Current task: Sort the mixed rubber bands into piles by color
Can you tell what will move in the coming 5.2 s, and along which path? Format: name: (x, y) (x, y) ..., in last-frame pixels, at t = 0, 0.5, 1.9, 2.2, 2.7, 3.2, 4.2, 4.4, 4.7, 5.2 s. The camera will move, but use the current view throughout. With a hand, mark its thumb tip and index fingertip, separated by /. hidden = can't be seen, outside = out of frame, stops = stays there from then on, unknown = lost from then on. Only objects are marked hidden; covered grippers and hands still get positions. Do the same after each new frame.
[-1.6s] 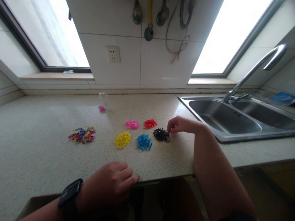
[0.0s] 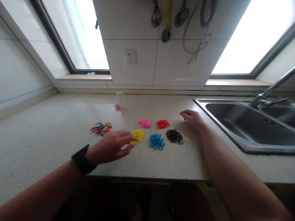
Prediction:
yellow rubber band: hidden hidden (117, 125) (128, 132) (132, 139) (133, 141) hidden hidden hidden hidden
left hand: (132, 146)/(137, 143) (92, 121)/(92, 120) (117, 126)/(115, 126) (126, 133)/(125, 133) (131, 140)/(130, 139) (132, 142)/(131, 141) (137, 156)/(136, 157) (143, 179)/(143, 176) (144, 185)/(143, 183) (144, 186)/(142, 182)
right hand: (181, 114)/(180, 115) (181, 114)/(180, 115) (180, 113)/(180, 115) (180, 113)/(180, 115) (180, 114)/(180, 115) (180, 114)/(179, 115) (180, 114)/(179, 116) (180, 115)/(179, 116) (177, 112)/(176, 112) (122, 130)/(123, 130)

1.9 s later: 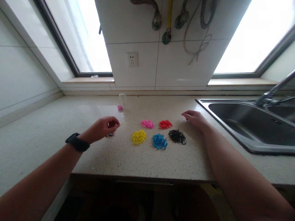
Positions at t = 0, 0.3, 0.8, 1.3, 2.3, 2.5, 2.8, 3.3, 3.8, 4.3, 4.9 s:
yellow rubber band: (120, 126) (131, 132) (135, 139) (136, 141) hidden hidden hidden hidden hidden hidden hidden
red rubber band: hidden hidden hidden hidden hidden hidden hidden hidden (115, 131) (120, 134) (174, 118)
left hand: (120, 127)/(118, 127) (129, 133)/(128, 134) (134, 140)/(133, 139) (135, 142)/(134, 142) (140, 156)/(139, 157) (146, 179)/(146, 176) (147, 185)/(146, 183) (147, 186)/(145, 182) stops
right hand: (182, 114)/(182, 116) (182, 114)/(182, 116) (183, 114)/(182, 116) (182, 114)/(182, 116) (182, 115)/(182, 116) (182, 115)/(181, 116) (179, 112)/(178, 113) (125, 130)/(126, 130) (114, 134)/(117, 134) (121, 136)/(123, 136) (174, 114)/(174, 115)

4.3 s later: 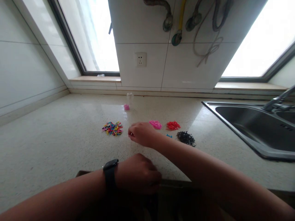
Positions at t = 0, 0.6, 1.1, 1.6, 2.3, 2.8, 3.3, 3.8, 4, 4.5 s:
red rubber band: (129, 133) (183, 119) (182, 120) (181, 120) (177, 123) hidden hidden hidden hidden hidden
left hand: (158, 187)/(153, 183) (158, 186)/(154, 184) (158, 186)/(155, 185) (157, 185)/(153, 184) (158, 186)/(155, 185) (158, 186)/(154, 184) (158, 186)/(153, 184) (155, 184)/(152, 183) (152, 174)/(151, 174) (128, 124)/(128, 125)
right hand: (130, 136)/(131, 135) (184, 116)/(183, 116) (182, 121)/(182, 120) (182, 121)/(182, 120) (177, 123)/(177, 123) (163, 130)/(158, 122) (170, 123)/(167, 118) (183, 118)/(180, 117) stops

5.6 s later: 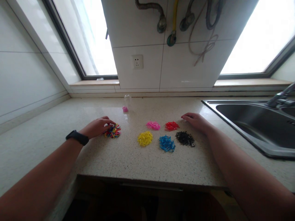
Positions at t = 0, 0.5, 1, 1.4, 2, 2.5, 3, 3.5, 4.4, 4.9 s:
blue rubber band: hidden hidden hidden (116, 126) (129, 128) (145, 138) (156, 148) (164, 155) (166, 150) hidden
left hand: (113, 125)/(116, 125) (113, 126)/(114, 126) (114, 126)/(114, 126) (115, 126)/(115, 127) (127, 127)/(126, 130) (142, 136)/(141, 140) (151, 147)/(150, 147) (161, 159)/(161, 158) (163, 152)/(162, 153) (169, 172)/(165, 170)

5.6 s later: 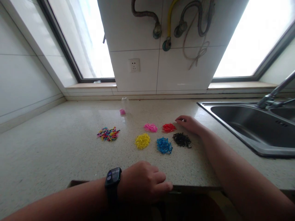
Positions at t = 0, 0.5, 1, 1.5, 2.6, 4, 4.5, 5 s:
black rubber band: hidden hidden (118, 130) (120, 131) (179, 126) (183, 131) (185, 135) (186, 138)
right hand: (177, 121)/(176, 122) (148, 120)/(146, 120) (121, 130)/(120, 128) (123, 128)/(124, 129) (181, 127)/(182, 128) (187, 133)/(188, 131) (187, 136)/(187, 135) (190, 139)/(188, 138)

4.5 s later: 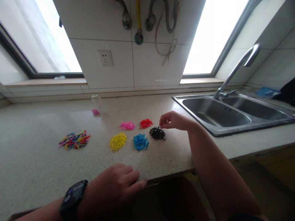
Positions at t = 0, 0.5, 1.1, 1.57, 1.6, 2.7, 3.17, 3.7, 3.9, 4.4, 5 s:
yellow and pink rubber bands: hidden hidden hidden hidden hidden hidden hidden hidden hidden (78, 133) (98, 132)
left hand: (137, 188)/(143, 185) (136, 188)/(143, 185) (135, 190)/(144, 183) (110, 153)/(115, 148) (106, 147)/(112, 142) (80, 137)/(81, 138) (79, 134)/(79, 135) (79, 132)/(77, 134) (79, 133)/(73, 137) (79, 132)/(73, 136) (93, 133)/(91, 136)
right hand: (160, 128)/(161, 127) (165, 131)/(163, 130) (162, 120)/(160, 121) stops

